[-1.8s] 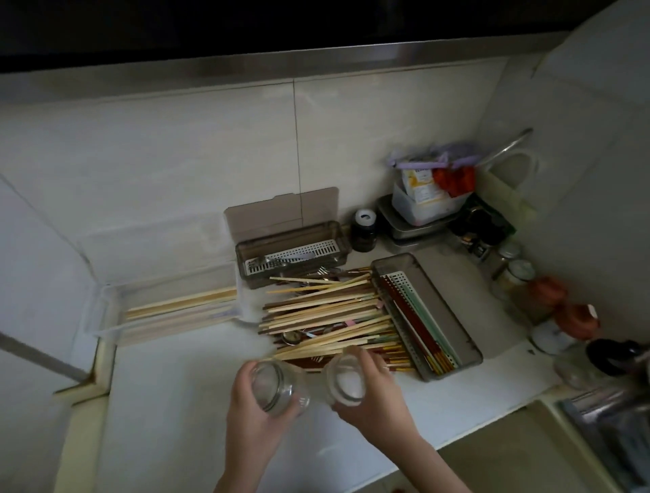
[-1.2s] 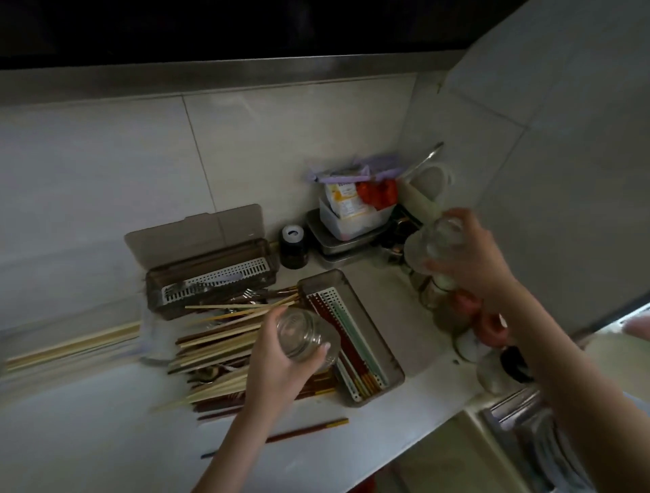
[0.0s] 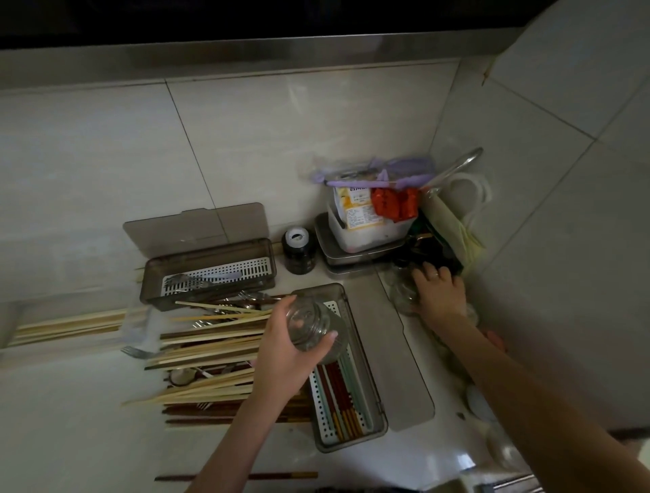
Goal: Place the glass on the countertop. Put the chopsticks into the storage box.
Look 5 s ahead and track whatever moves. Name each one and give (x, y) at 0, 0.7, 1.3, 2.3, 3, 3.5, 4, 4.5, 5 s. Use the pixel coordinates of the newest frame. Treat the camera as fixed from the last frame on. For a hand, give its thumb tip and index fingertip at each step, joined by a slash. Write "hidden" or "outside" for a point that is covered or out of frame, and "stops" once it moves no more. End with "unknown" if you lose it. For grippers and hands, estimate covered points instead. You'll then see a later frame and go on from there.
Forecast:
clear glass jar: (316, 327) (324, 297) (374, 252) (423, 323) (423, 327) stops
red chopstick with gold end: (242, 476) (242, 476) (242, 476) (242, 476) (242, 476) (242, 476) (223, 461) (308, 355) (328, 359)
left hand: (339, 335)/(299, 295) (339, 321)/(306, 258) (330, 305)/(297, 270) (311, 337)/(304, 332) (294, 346)/(292, 344) (258, 433)/(241, 428) (215, 455)/(204, 452) (191, 407)/(197, 385) (224, 434)/(222, 415)
right hand: (418, 302)/(414, 269) (310, 323)/(314, 260) (359, 262)/(389, 226) (417, 338)/(422, 300) (430, 325)/(418, 293) (274, 373)/(260, 365) (246, 453)/(253, 443) (328, 366)/(321, 350) (349, 383)/(342, 366)

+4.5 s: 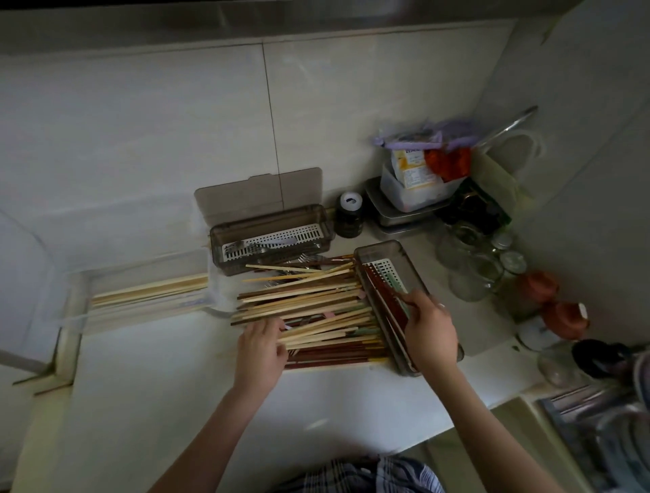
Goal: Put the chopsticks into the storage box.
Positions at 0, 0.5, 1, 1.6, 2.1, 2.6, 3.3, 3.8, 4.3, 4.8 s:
red chopstick with gold end: hidden hidden hidden hidden (335, 368) (318, 374) (323, 368) (336, 354) (445, 268) (412, 290)
left hand: (281, 353)/(286, 334) (314, 375)/(312, 358) (320, 356)/(319, 347) (324, 355)/(321, 350) (302, 386)/(311, 363) (280, 372)/(292, 352) (297, 373)/(302, 364) (297, 383)/(291, 372) (298, 367)/(291, 345) (307, 364)/(301, 345)
right hand: (411, 306)/(401, 294) (423, 324)/(413, 310) (404, 316)/(394, 307) (412, 313)/(401, 303) (362, 315)/(352, 309) (345, 373)/(337, 352) (347, 365)/(342, 355) (349, 350)/(340, 346) (461, 291)/(452, 279) (406, 299)/(402, 300)

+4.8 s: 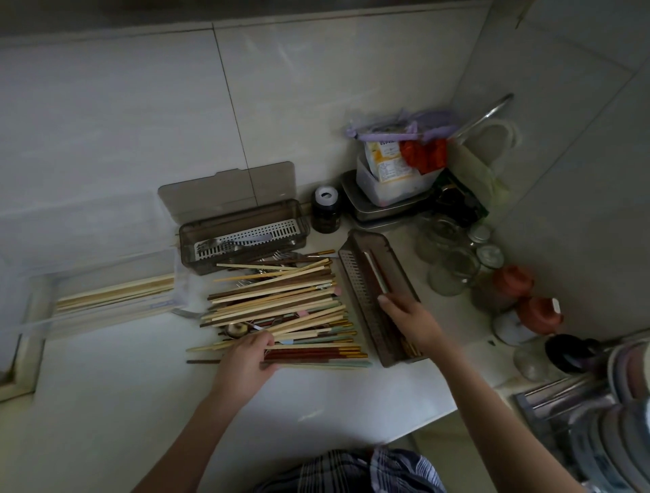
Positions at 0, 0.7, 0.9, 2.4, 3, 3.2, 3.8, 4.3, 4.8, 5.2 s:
gray plastic chopstick storage box: (384, 297) (412, 300) stops
pale wooden chopstick: (300, 366) (302, 366) (302, 367) (293, 359) (291, 382) (296, 386) (291, 371) (301, 373) stops
red chopsticks with gold ends: hidden hidden hidden hidden (304, 360) (305, 359) (308, 347) (405, 277) (404, 296) hidden
left hand: (278, 365)/(272, 346) (283, 364)/(273, 354) (281, 364)/(273, 358) (271, 370)/(264, 370) (265, 379)/(269, 378) (277, 374)/(277, 374) (272, 364)/(262, 365) (299, 362)/(298, 342) (302, 361)/(304, 348) (307, 351)/(305, 344)
right hand: (377, 297)/(375, 298) (389, 325)/(389, 301) (361, 340)/(360, 326) (354, 351)/(342, 345) (350, 349)/(340, 342) (339, 355)/(335, 346) (340, 339)/(334, 334) (434, 314)/(424, 280) (409, 323)/(403, 302) (332, 350)/(319, 335)

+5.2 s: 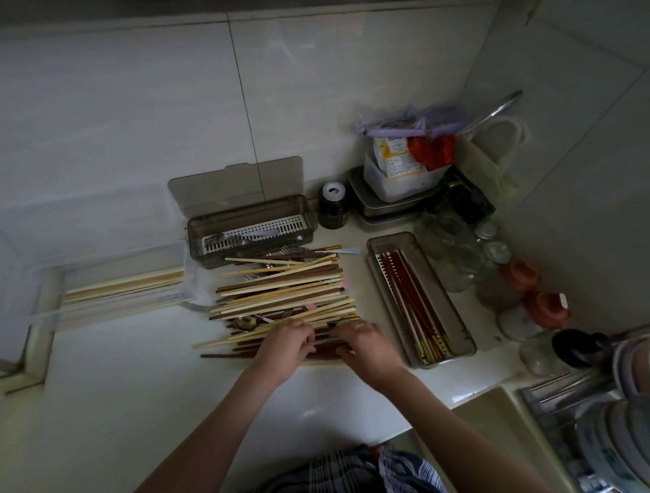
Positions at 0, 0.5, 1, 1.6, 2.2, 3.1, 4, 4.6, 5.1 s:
mint green chopstick: (325, 342) (367, 287) (409, 295) hidden hidden hidden hidden hidden hidden
red chopstick with gold end: hidden hidden hidden (333, 333) (385, 281) (414, 289) hidden hidden hidden
red chopstick with gold end: hidden hidden hidden hidden hidden (323, 340) (330, 328) (414, 284) (413, 284)
mint green chopstick: hidden hidden hidden hidden hidden (333, 343) (333, 343) (330, 334) (337, 326)
left hand: (316, 344)/(313, 338) (299, 323)/(302, 324) (316, 349)/(317, 337) (317, 348)/(315, 339) (304, 325)/(303, 320) (322, 347)/(320, 332) (318, 346)/(314, 342) (322, 335)/(324, 335) (334, 326)/(333, 323)
right hand: (340, 343)/(327, 328) (392, 293)/(383, 285) (417, 323)/(409, 294) (357, 319)/(344, 304) (413, 296)/(406, 282) (413, 312)/(408, 291) (375, 324)/(348, 309) (437, 310)/(429, 298) (401, 297)/(405, 302)

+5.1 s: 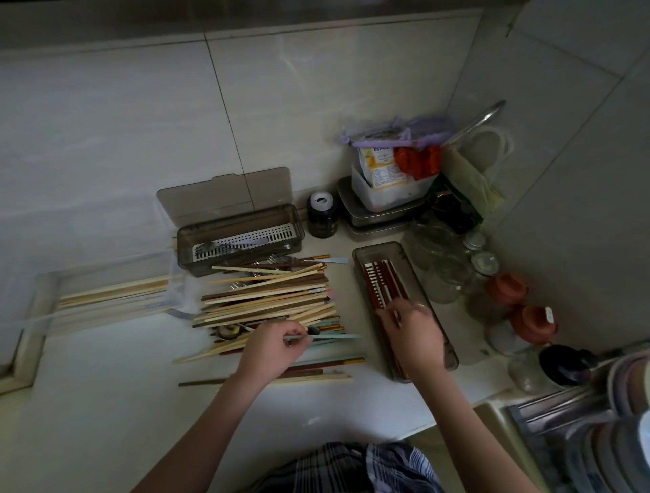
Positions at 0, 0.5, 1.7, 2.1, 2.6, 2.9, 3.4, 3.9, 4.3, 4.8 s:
mint green chopstick: (315, 336) (327, 323) (399, 319) (399, 319) hidden hidden hidden hidden hidden hidden
red chopstick with gold end: (310, 366) (310, 366) (317, 367) (319, 354) (355, 312) (406, 274) (402, 303) hidden hidden hidden
mint green chopstick: hidden hidden hidden hidden (315, 343) (314, 331) (325, 311) (336, 319) (403, 303) (393, 325)
left hand: (313, 337)/(312, 333) (321, 331)/(312, 308) (318, 367)/(311, 356) (316, 351)/(311, 345) (311, 343)/(308, 330) (304, 333)/(303, 331) (310, 319)/(316, 310) (323, 320)/(318, 316) (313, 336)/(313, 333) (306, 350)/(305, 342)
right hand: (381, 308)/(386, 313) (349, 324)/(345, 321) (327, 350)/(324, 335) (328, 348)/(322, 347) (374, 313)/(363, 303) (428, 303)/(421, 279) (407, 333)/(395, 302) (367, 319)/(357, 314) (422, 313)/(407, 303) (408, 324)/(400, 320)

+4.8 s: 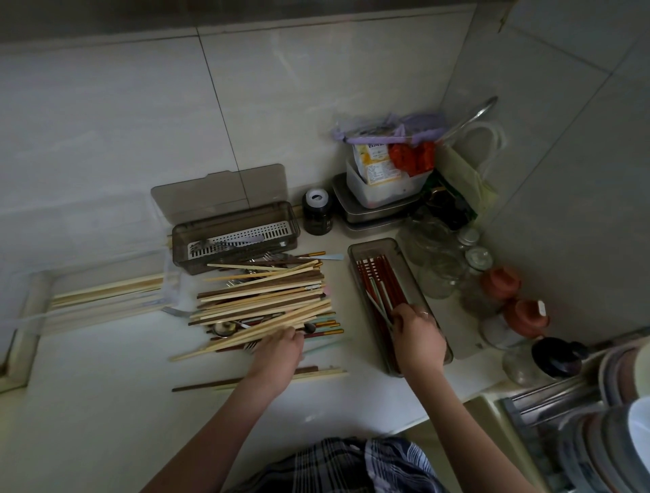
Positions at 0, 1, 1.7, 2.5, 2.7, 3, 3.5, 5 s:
mint green chopstick: (308, 351) (395, 303) (385, 316) hidden hidden hidden hidden hidden
red chopstick with gold end: hidden (304, 336) (299, 338) (308, 345) (322, 342) (323, 342) (408, 311) hidden
mint green chopstick: hidden hidden hidden hidden hidden (312, 327) (293, 331) (316, 325)
left hand: (302, 346)/(302, 338) (301, 344)/(303, 331) (298, 341)/(301, 324) (303, 367)/(304, 351) (315, 354)/(317, 344) (304, 353)/(298, 352) (264, 351)/(277, 336) (306, 332)/(312, 327)
right hand: (403, 319)/(395, 315) (411, 312)/(412, 317) (402, 336)/(391, 321) (360, 337)/(354, 335) (340, 346)/(328, 338) (359, 341)/(341, 331) (434, 346)/(421, 309) (333, 330)/(331, 321)

